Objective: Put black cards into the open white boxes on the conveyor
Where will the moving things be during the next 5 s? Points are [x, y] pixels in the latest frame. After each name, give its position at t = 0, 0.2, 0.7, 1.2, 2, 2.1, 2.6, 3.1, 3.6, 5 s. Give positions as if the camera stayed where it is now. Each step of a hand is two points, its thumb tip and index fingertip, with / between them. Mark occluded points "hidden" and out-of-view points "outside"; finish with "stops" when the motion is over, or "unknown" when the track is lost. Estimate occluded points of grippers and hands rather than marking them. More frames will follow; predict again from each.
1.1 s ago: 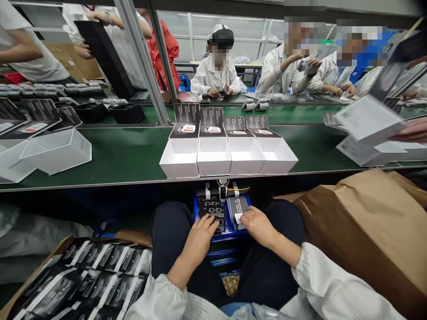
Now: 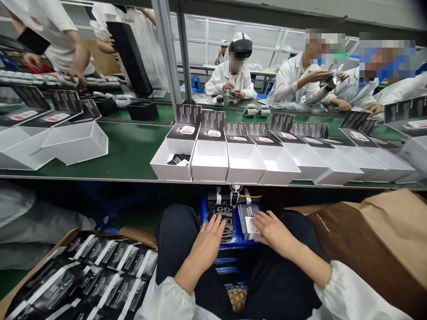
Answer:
black card: hidden [251, 220] [238, 191] [179, 164] stops
black card: hidden hidden hidden hidden [229, 175] [219, 153] [203, 163] [196, 162] stops
black card: hidden hidden hidden hidden hidden hidden hidden [249, 218] [247, 217] [228, 164]
left hand: [214, 238]/[226, 222] [215, 236]/[228, 227] [227, 197]/[234, 185] [216, 240]/[225, 223] [218, 182]/[229, 174] [205, 157]/[211, 151] [191, 189]/[196, 183] [213, 237]/[228, 224] [243, 220]/[251, 213] [239, 242]/[250, 237]
right hand: [254, 230]/[249, 222] [259, 230]/[255, 233] [245, 198]/[233, 188] [243, 219]/[243, 215] [242, 186]/[230, 181] [229, 157]/[221, 156] [206, 157]/[206, 157] [256, 231]/[252, 232] [256, 223]/[248, 222] [258, 232]/[254, 236]

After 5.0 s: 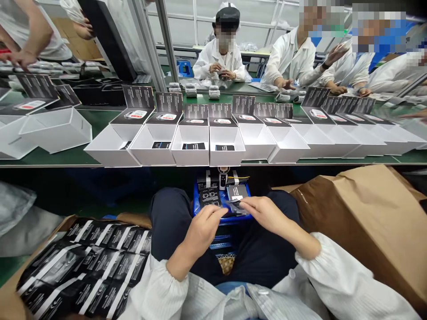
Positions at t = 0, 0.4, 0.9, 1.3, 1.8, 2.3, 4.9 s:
black card: [234, 204] [246, 132] [238, 142] [238, 142] [238, 142] [238, 142] hidden
black card: hidden hidden hidden [237, 199] [162, 135] stops
left hand: [219, 215]/[229, 210] [214, 199]/[216, 184] [202, 213]/[215, 206] [228, 204]/[238, 197] [204, 211]/[211, 198] [208, 213]/[219, 209] unknown
right hand: [238, 206]/[236, 211] [252, 139]/[245, 134] [242, 209]/[235, 206] [246, 201]/[241, 203] [258, 172]/[256, 168] [239, 203]/[243, 207] [359, 137]/[345, 136]

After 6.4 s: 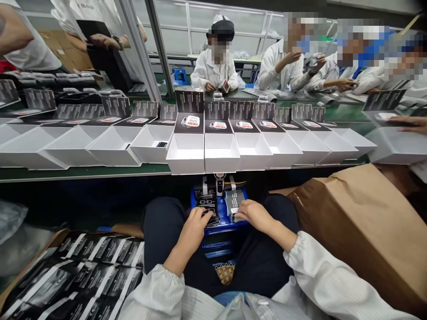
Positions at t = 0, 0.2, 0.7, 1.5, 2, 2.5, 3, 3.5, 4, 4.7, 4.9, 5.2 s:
black card: [234, 204] [234, 207] [183, 147] [183, 156] stops
black card: hidden hidden hidden [233, 205] [219, 141] [219, 152] [219, 152] [224, 144] [217, 156] stops
black card: hidden hidden hidden hidden hidden hidden [233, 202] [254, 132] [243, 153] stops
black card: hidden hidden hidden hidden hidden hidden hidden hidden hidden [235, 206] [231, 206] [276, 146]
left hand: [199, 220]/[213, 212] [200, 219]/[212, 215] [184, 197]/[177, 189] [205, 219]/[215, 215] [205, 162]/[206, 147] [199, 226]/[211, 214] [206, 217]/[215, 211] [233, 143]/[229, 132] [217, 146]/[216, 127] [199, 220]/[208, 214] [214, 215]/[224, 211] [233, 199]/[239, 185]
right hand: [236, 215]/[240, 217] [236, 210]/[235, 212] [200, 162]/[188, 156] [236, 210]/[239, 213] [223, 154]/[212, 147] [237, 215]/[234, 208] [234, 210]/[235, 212] [257, 142]/[249, 137] [251, 189]/[245, 188] [238, 213]/[240, 215] [238, 206]/[234, 208] [279, 166]/[266, 159]

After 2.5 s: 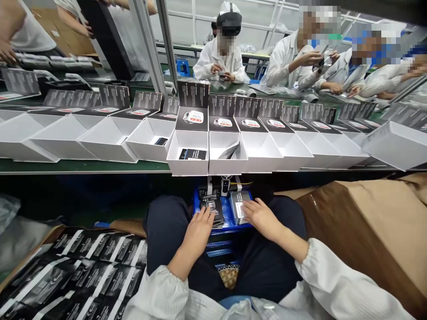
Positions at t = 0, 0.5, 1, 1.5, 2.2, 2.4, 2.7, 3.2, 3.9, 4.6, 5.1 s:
open white box: [109, 135] [109, 135] [109, 135] [109, 135] [109, 135] [109, 135] [109, 135] [109, 135] [109, 135] [67, 135] outside
open white box: [151, 137] [151, 137] [151, 137] [151, 137] [151, 137] [151, 137] [151, 137] [151, 137] [151, 137] [116, 139] [7, 132]
open white box: [189, 145] [189, 145] [189, 145] [189, 145] [189, 145] [189, 145] [189, 145] [189, 145] [189, 145] [162, 143] [76, 140]
open white box: [227, 147] [227, 147] [227, 147] [227, 147] [227, 147] [227, 147] [227, 147] [227, 147] [227, 147] [196, 146] [115, 147]
open white box: [260, 147] [260, 147] [260, 147] [260, 147] [260, 147] [260, 147] [260, 147] [260, 147] [260, 147] [229, 149] [159, 151]
open white box: [290, 147] [290, 147] [290, 147] [290, 147] [290, 147] [290, 147] [290, 147] [290, 147] [290, 147] [261, 151] [202, 152]
black card: [229, 151] [229, 151] [234, 142] [225, 154] stops
black card: hidden [240, 203] [271, 131] [256, 152] stops
black card: hidden hidden hidden hidden [244, 208] [244, 211] [309, 148] [292, 148] stops
black card: hidden hidden hidden hidden hidden hidden hidden hidden [268, 190] [159, 142] [159, 142]
left hand: [204, 226]/[216, 214] [213, 219]/[223, 212] [248, 142]/[243, 129] [228, 143]/[227, 123] [204, 221]/[214, 214] [224, 218]/[234, 214] [248, 204]/[257, 189] [201, 223]/[215, 213] [256, 199]/[272, 188] [150, 163]/[142, 150] [55, 165]/[45, 152]
right hand: [244, 216]/[241, 209] [242, 211]/[243, 214] [275, 142]/[265, 135] [265, 192]/[258, 191] [245, 214]/[247, 217] [248, 209]/[243, 210] [302, 170]/[287, 161] [241, 217]/[238, 206] [286, 193]/[270, 185] unknown

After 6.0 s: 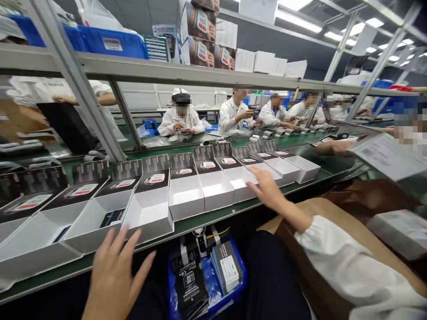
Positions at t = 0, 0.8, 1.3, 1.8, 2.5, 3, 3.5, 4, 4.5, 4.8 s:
open white box: [150, 206] [153, 215] [142, 229] stops
open white box: [240, 180] [246, 196] [239, 198] stops
black card: hidden hidden [229, 272] [195, 297] [148, 229] stops
black card: hidden hidden hidden hidden hidden [213, 279] [182, 218] stops
black card: hidden hidden hidden hidden hidden hidden hidden [229, 275] [223, 266] [214, 206]
left hand: [151, 252]/[144, 230] [193, 241]/[187, 230] outside/[202, 300] [186, 303]/[190, 290] outside/[204, 293] [201, 290]/[211, 270] [199, 319]/[202, 282] [192, 319]/[207, 300] [218, 253]/[225, 237] [206, 296]/[207, 266]
right hand: [249, 184]/[248, 170] [249, 215]/[245, 201] [235, 280]/[236, 284] [204, 298]/[190, 295] [237, 278]/[232, 273] [222, 278]/[214, 277] [211, 252]/[210, 247] [234, 281]/[238, 288] [239, 247]/[229, 241] [228, 210]/[221, 204]

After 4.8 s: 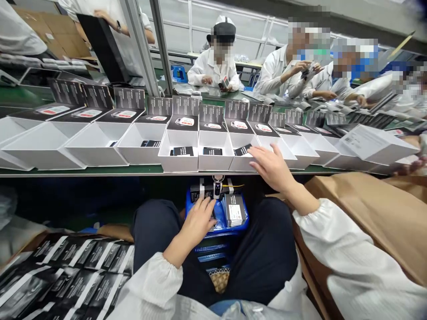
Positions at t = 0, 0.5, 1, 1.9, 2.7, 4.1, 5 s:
black card: hidden [234, 208] [269, 152] [263, 150] stops
black card: hidden hidden hidden [233, 208] hidden [281, 143] [281, 143]
left hand: [212, 217]/[217, 200] [200, 225]/[213, 218] [238, 195]/[241, 178] [196, 221]/[207, 213] [204, 224]/[211, 204] [221, 165]/[223, 149] [211, 166]/[215, 151]
right hand: [252, 160]/[246, 154] [239, 212]/[239, 217] [281, 162]/[270, 156] [237, 217]/[237, 221] [273, 148]/[269, 139] [286, 144]/[283, 139] [270, 159]/[271, 149]

